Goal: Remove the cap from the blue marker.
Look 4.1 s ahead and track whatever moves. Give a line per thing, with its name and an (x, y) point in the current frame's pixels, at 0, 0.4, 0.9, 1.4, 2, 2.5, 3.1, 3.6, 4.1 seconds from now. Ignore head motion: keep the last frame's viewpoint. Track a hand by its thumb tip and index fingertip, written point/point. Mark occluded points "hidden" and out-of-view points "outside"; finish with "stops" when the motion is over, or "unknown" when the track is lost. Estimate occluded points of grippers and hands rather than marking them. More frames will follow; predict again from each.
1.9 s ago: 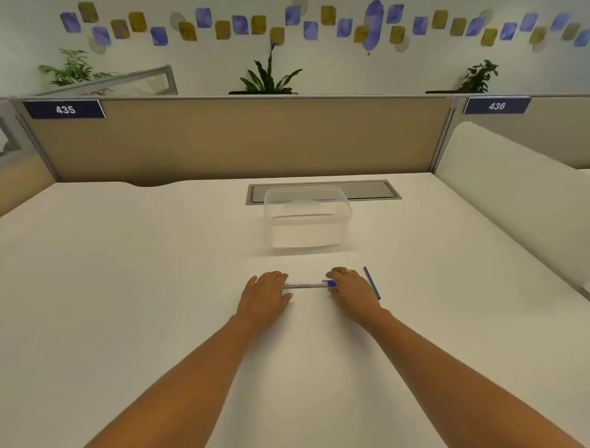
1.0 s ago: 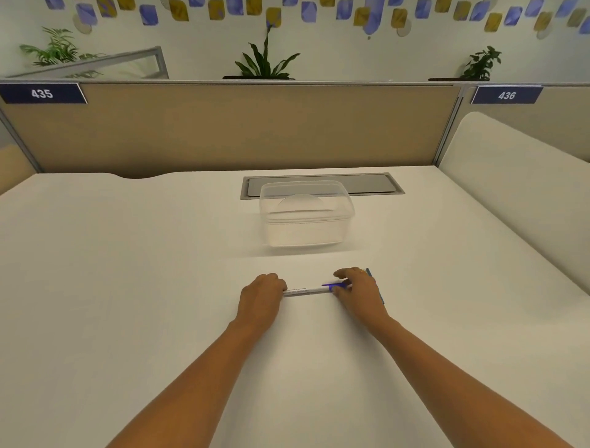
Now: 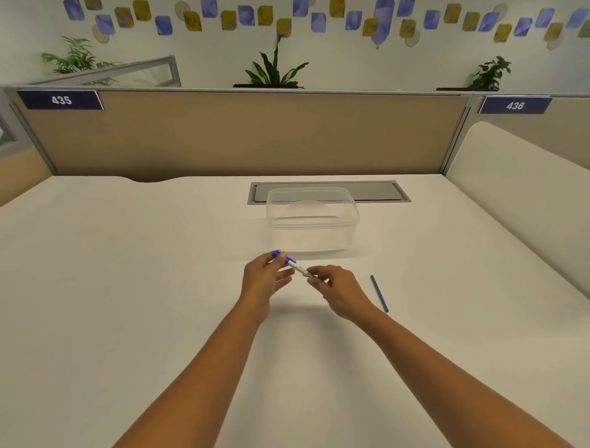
white marker with blue end: (302, 270) (298, 272) (284, 270) (272, 270) (270, 272) (265, 271) (266, 272) (265, 271) (264, 268)
left hand: (285, 255)/(287, 255) (274, 262)/(274, 258) (302, 268)/(303, 263) (306, 268)/(302, 263) (304, 266)/(296, 266) (301, 263)/(294, 263) (299, 283)/(293, 280) (304, 260)/(302, 263) (304, 263)/(302, 266)
right hand: (310, 274)/(304, 271) (309, 275)/(305, 275) (307, 276)/(306, 274) (316, 270)/(305, 265) (315, 266)/(312, 279) (312, 263)/(312, 277) (313, 270)/(312, 279) (310, 258)/(309, 273) (314, 264)/(311, 271)

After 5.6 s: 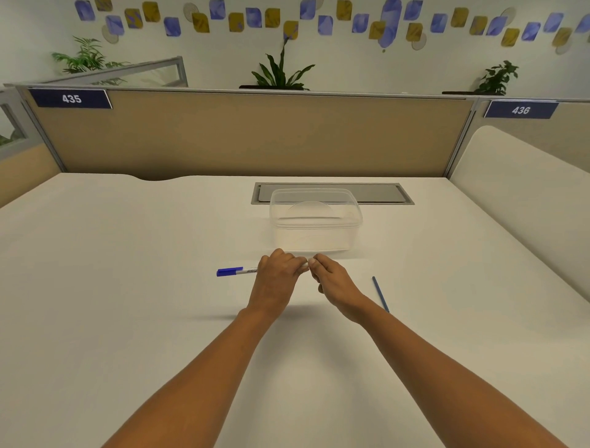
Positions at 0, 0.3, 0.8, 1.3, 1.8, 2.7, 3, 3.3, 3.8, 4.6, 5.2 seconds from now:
white marker with blue end: (265, 269) (265, 269) (262, 270) (265, 270) (266, 270) (267, 271) (268, 271) (266, 270) (265, 270) (292, 265) (301, 265)
left hand: (306, 262)/(302, 263) (304, 263)/(302, 263) (302, 260)/(299, 265) (304, 263)/(301, 262) (306, 264)/(303, 260) (306, 264)/(303, 261) (307, 264)/(305, 260) (304, 260)/(302, 260) (303, 260)/(303, 261) (298, 228)/(307, 232) (285, 243)/(299, 244)
right hand: (310, 258)/(309, 273) (311, 255)/(306, 271) (306, 261)/(306, 272) (309, 260)/(313, 277) (313, 256)/(317, 277) (311, 257)/(312, 275) (314, 254)/(318, 277) (309, 254)/(305, 269) (309, 260)/(305, 264) (294, 253)/(288, 249) (293, 254)/(289, 255)

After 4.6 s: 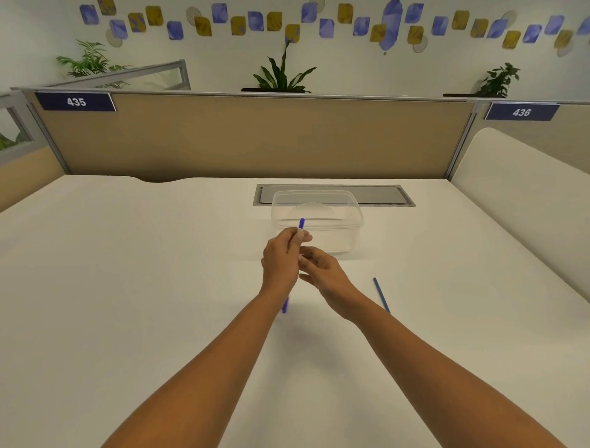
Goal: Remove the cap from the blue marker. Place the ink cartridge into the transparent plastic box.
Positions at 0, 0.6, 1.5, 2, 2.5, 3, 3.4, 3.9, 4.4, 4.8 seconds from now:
white marker with blue end: (293, 266) (302, 266) (285, 274) (283, 276) (285, 275) (296, 281) (304, 281) (322, 294) (302, 272) (306, 254)
small blue cap: (301, 224) hidden hidden hidden (266, 261) (254, 262) (266, 276) (278, 292) stops
left hand: (299, 229)/(308, 233) (286, 244)/(300, 245) (266, 253)/(278, 255) (260, 254)/(271, 260) (258, 253)/(272, 256) (242, 252)/(258, 254) (265, 258)/(274, 261) (272, 288)/(280, 284) (309, 274)/(311, 263) (302, 260)/(297, 244)
right hand: (295, 254)/(289, 250) (295, 255)/(290, 256) (278, 261)/(269, 256) (282, 272)/(270, 270) (286, 270)/(276, 265) (286, 268)/(284, 272) (297, 269)/(301, 282) (312, 271)/(303, 251) (312, 275)/(308, 269) (306, 270)/(306, 268)

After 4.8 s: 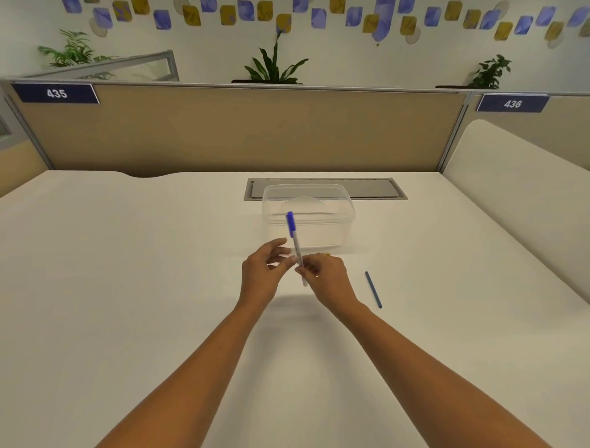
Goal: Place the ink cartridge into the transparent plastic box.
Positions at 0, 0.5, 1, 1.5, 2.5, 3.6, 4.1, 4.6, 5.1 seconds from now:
white marker with blue end: (297, 249) (309, 254) (310, 258) (314, 255) (298, 263) (253, 258) (292, 297) stops
dark ink cartridge: hidden hidden hidden (299, 279) hidden (313, 280) (318, 277) (311, 239) (310, 207)
left hand: (293, 255)/(287, 239) (282, 262)/(277, 252) (280, 264)/(278, 254) (279, 264)/(277, 255) (290, 259)/(291, 251) (244, 248)/(243, 249) (288, 281)/(287, 288) (294, 284)/(284, 284) (265, 268)/(262, 268)
right hand: (297, 265)/(297, 263) (304, 268)/(305, 264) (305, 271)/(305, 269) (306, 266)/(306, 261) (302, 278)/(301, 272) (321, 291)/(320, 288) (322, 291)/(323, 285) (317, 249)/(317, 243) (322, 207)/(321, 209)

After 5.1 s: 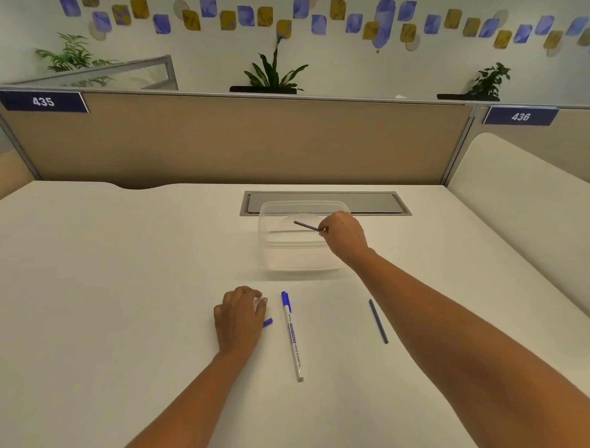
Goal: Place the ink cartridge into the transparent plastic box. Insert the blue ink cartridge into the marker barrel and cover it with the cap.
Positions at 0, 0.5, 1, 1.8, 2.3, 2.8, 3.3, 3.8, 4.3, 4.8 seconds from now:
white marker with blue end: (292, 335) (292, 335) (292, 335) (292, 335) (292, 335) (291, 335) (290, 336) (291, 299) (297, 296) (297, 295)
dark ink cartridge: (309, 226) (304, 259) stops
blue ink cartridge: (378, 321) (378, 321) (378, 319) (377, 314) (375, 316) (352, 319) (346, 313) (346, 308) (342, 296) (348, 277)
left hand: (260, 295)/(257, 294) (262, 299)/(257, 297) (260, 300)/(257, 291) (304, 324)/(289, 310) (307, 325)/(284, 313) (297, 329)/(287, 323) (291, 329)/(281, 319) (291, 297)/(290, 297) (298, 293)/(294, 294) (301, 285)/(297, 274)
right hand: (323, 228)/(321, 230) (322, 227)/(318, 232) (318, 236)/(314, 236) (378, 315)/(380, 314) (382, 324)/(380, 326) (355, 322)/(353, 325) (344, 316)/(345, 317) (336, 315)/(344, 312) (321, 301)/(325, 297) (329, 282)/(327, 272)

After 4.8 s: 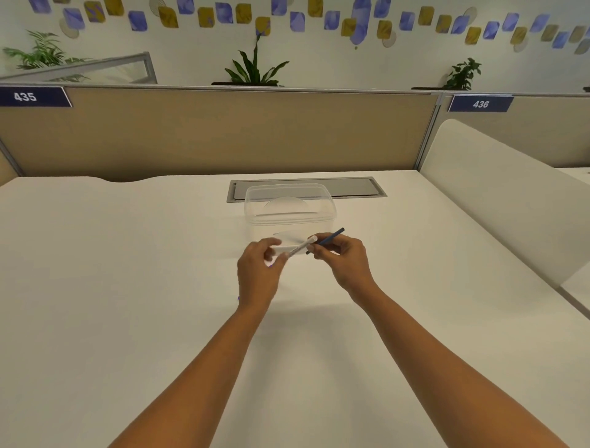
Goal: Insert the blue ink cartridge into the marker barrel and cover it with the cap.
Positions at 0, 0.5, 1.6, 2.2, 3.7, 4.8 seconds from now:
white marker with blue end: (281, 260) (275, 261) (274, 264) (249, 261) (252, 264) (253, 265)
small blue cap: (245, 294) (245, 294) (245, 294) (245, 294) (292, 229) (286, 242)
blue ink cartridge: (325, 240) (330, 218) hidden hidden hidden hidden
left hand: (285, 252)/(281, 243) (291, 252)/(289, 242) (292, 253)/(287, 243) (250, 243)/(249, 235) (259, 258)/(264, 249) (263, 259)/(270, 250)
right hand: (309, 247)/(307, 239) (314, 224)/(323, 207) (295, 229)/(306, 207) (289, 268)/(282, 266) (300, 229)/(295, 223) (292, 237)/(284, 236)

